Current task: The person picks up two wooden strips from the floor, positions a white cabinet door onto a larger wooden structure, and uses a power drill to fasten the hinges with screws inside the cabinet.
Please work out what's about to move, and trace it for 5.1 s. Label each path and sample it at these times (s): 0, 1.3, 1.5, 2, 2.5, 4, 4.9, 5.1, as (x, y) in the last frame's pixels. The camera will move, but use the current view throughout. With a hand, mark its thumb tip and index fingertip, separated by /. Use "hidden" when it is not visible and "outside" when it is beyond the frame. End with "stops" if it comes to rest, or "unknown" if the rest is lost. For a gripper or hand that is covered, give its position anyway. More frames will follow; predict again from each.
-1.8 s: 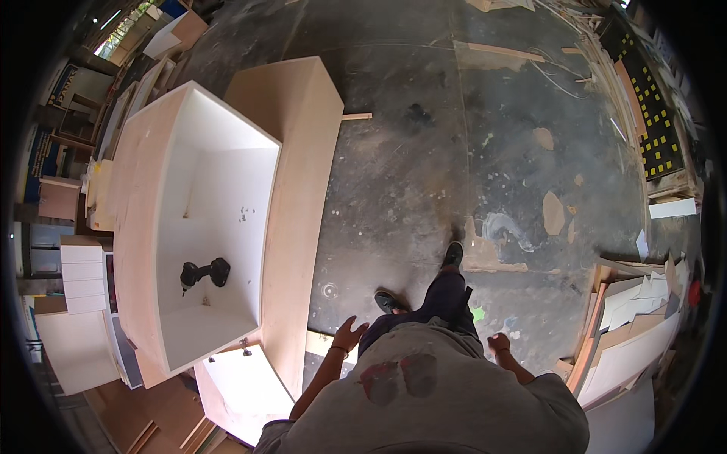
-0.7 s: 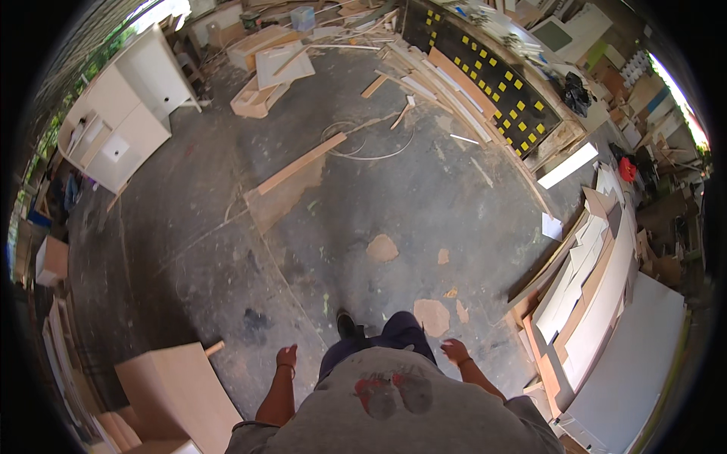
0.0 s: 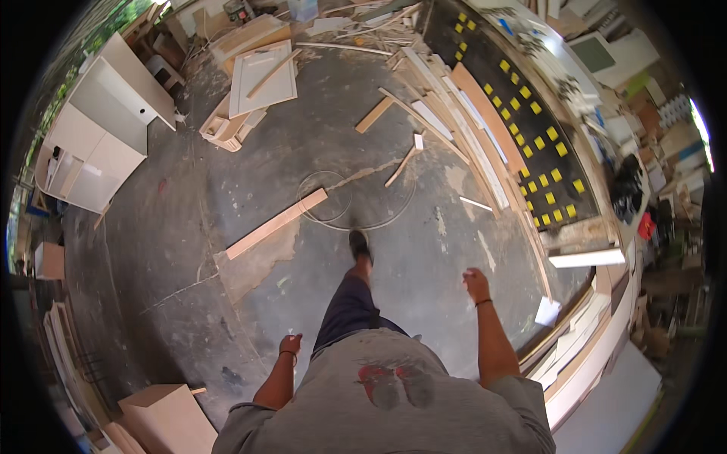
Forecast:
long wooden strip: (277, 222) (275, 226) (277, 231) (271, 239) (295, 232) (411, 349) (376, 452) outside
short tan wooden strip: (374, 113) (369, 104) (376, 107) (438, 117) (439, 128) (328, 214) (289, 384) (283, 387)
short white board: (432, 120) (432, 120) (432, 120) (432, 120) (437, 120) (311, 219) (288, 383) (278, 382)
left hand: (306, 340)/(301, 343) (316, 207)/(308, 223) (314, 213)/(311, 232) (307, 227)/(309, 243) (346, 239)/(346, 241) (454, 282)/(467, 282) (405, 415)/(420, 408) outside
right hand: (465, 283)/(464, 281) (375, 125)/(365, 119) (377, 132)/(369, 127) (439, 120)/(445, 115) (438, 133)/(448, 123) (331, 209)/(337, 204) (298, 377)/(289, 365) (292, 383)/(290, 371)

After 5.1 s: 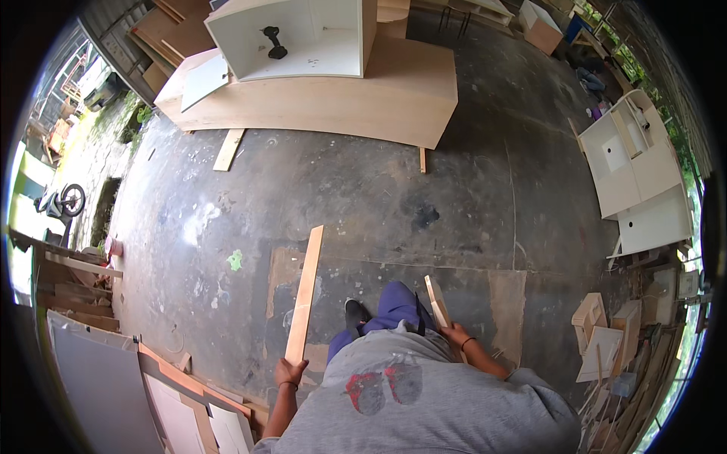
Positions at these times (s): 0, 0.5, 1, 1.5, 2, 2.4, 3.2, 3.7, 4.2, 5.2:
long wooden strip: (304, 294) (334, 198) (368, 157) (380, 161) (385, 160) (383, 155) (391, 154) (403, 154) (400, 155) (375, 158)
short tan wooden strip: (448, 327) (422, 268) (405, 234) (399, 212) (402, 190) stops
short white board: (441, 309) (422, 256) (400, 214) (382, 207) stops
left hand: (308, 363)/(290, 366) (289, 246)/(274, 233) (313, 166)/(312, 153) (321, 161)/(325, 150) (327, 155)/(330, 140) (312, 134)/(311, 140) (311, 135)/(313, 135) (310, 132)/(314, 135) (307, 142)/(305, 141) (326, 149)/(316, 142)
right hand: (439, 329)/(443, 326) (412, 262)/(420, 267) (389, 227)/(406, 223) (379, 220)/(387, 206) (398, 163)/(397, 168) (400, 158)/(400, 160) (400, 153)/(399, 154) (414, 158)/(412, 157) (412, 157)/(410, 156) (408, 168)/(405, 168)

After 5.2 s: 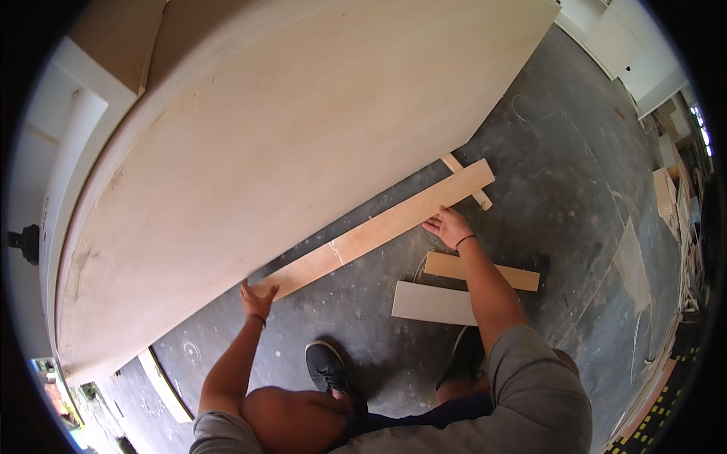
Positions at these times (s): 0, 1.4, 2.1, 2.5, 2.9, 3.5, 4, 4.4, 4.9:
long wooden strip: (373, 233) (336, 339) (438, 304) (406, 281) (490, 226) (448, 202) (414, 191) (400, 191) (400, 186)
wooden strip piece with a splintered end: hidden hidden (261, 318) (268, 295) (281, 279) hidden hidden hidden (267, 296)
left hand: (274, 285)/(248, 281) (191, 381)/(200, 385) (230, 381)/(241, 384) (285, 342)/(268, 332) (282, 260)/(290, 264) (266, 240)/(273, 240) (264, 237)/(269, 239) (268, 242)/(271, 245) (276, 301)/(256, 295)
right hand: (442, 204)/(434, 205) (490, 292)/(470, 283) (468, 296)/(461, 288) (478, 306)/(463, 271) (507, 287)/(515, 270) (418, 237)/(443, 240) (392, 208)/(409, 211) (400, 188)/(404, 186) (388, 230)/(387, 221)

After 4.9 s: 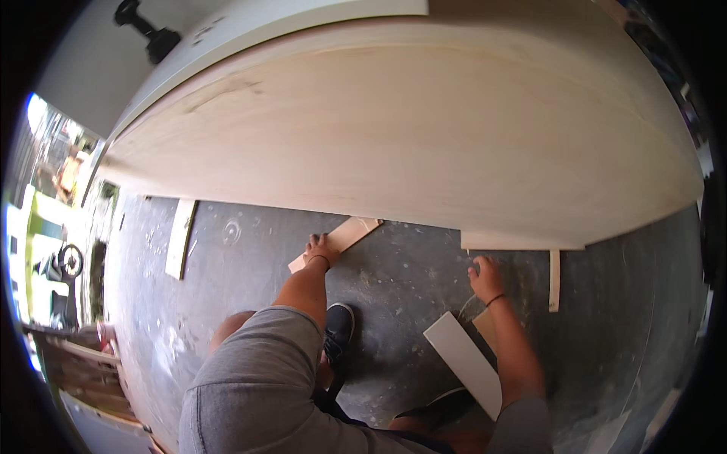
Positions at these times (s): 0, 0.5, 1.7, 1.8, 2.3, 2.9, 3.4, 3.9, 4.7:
wooden strip piece with a splintered end: (335, 243) (341, 284) (210, 336) (211, 327) (157, 340) (141, 272) (137, 243) (158, 209) (164, 196)
left hand: (340, 252)/(326, 235) (351, 299)/(329, 282) (214, 359)/(204, 335) (210, 347)/(204, 323) (158, 337)/(162, 340) (136, 272)/(145, 272) (132, 248)/(135, 246) (154, 213)/(155, 214) (162, 200)/(162, 202)
right hand: (472, 270)/(477, 263) (480, 93)/(505, 39) (492, 80)/(512, 38) (449, 80)/(465, 30) (169, 140)/(147, 120) (134, 163)/(123, 152) (137, 159)/(126, 148) (143, 122)/(138, 106) (146, 108)/(153, 94)

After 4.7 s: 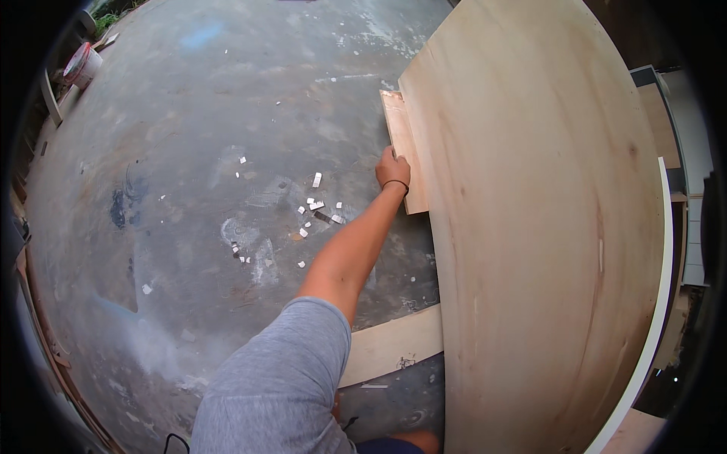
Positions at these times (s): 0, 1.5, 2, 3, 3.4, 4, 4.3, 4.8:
wooden strip piece with a splintered end: (404, 151) (401, 128) (396, 120) (400, 126) (403, 128) (408, 135) stops
left hand: (398, 157)/(391, 148) (414, 144)/(395, 138) (411, 130)/(382, 128) (419, 113)/(382, 117) (421, 149)/(394, 147) (468, 231)/(450, 209) (534, 268)/(539, 260) (425, 385)/(413, 363)

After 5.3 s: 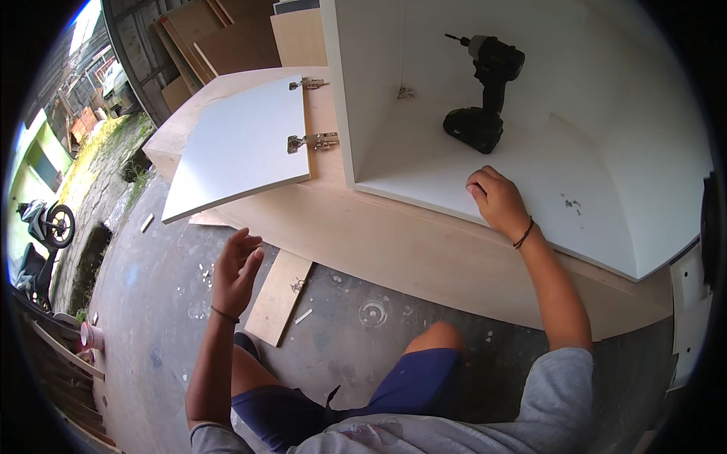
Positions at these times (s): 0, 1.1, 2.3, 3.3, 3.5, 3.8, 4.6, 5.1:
white cabinet door with hinges: (244, 142) (244, 142) (244, 142) (246, 151) (246, 151) (246, 151) (242, 165) (245, 162)
open wooden cabinet with white interior: (517, 125) (503, 128) (497, 138) (514, 81) stops
small screw: (469, 185) (508, 161) hidden hidden hidden hidden hidden hidden
left hand: (255, 251)/(244, 230) (344, 140)/(341, 136) (337, 146)/(335, 150) (184, 185)/(167, 204) unknown
right hand: (469, 188)/(470, 188) (517, 170)/(516, 164) (658, 260)/(660, 266) (436, 13)/(441, 15) (439, 26)/(444, 28) (443, 29)/(436, 30) (443, 29)/(443, 27) (447, 35)/(450, 37)

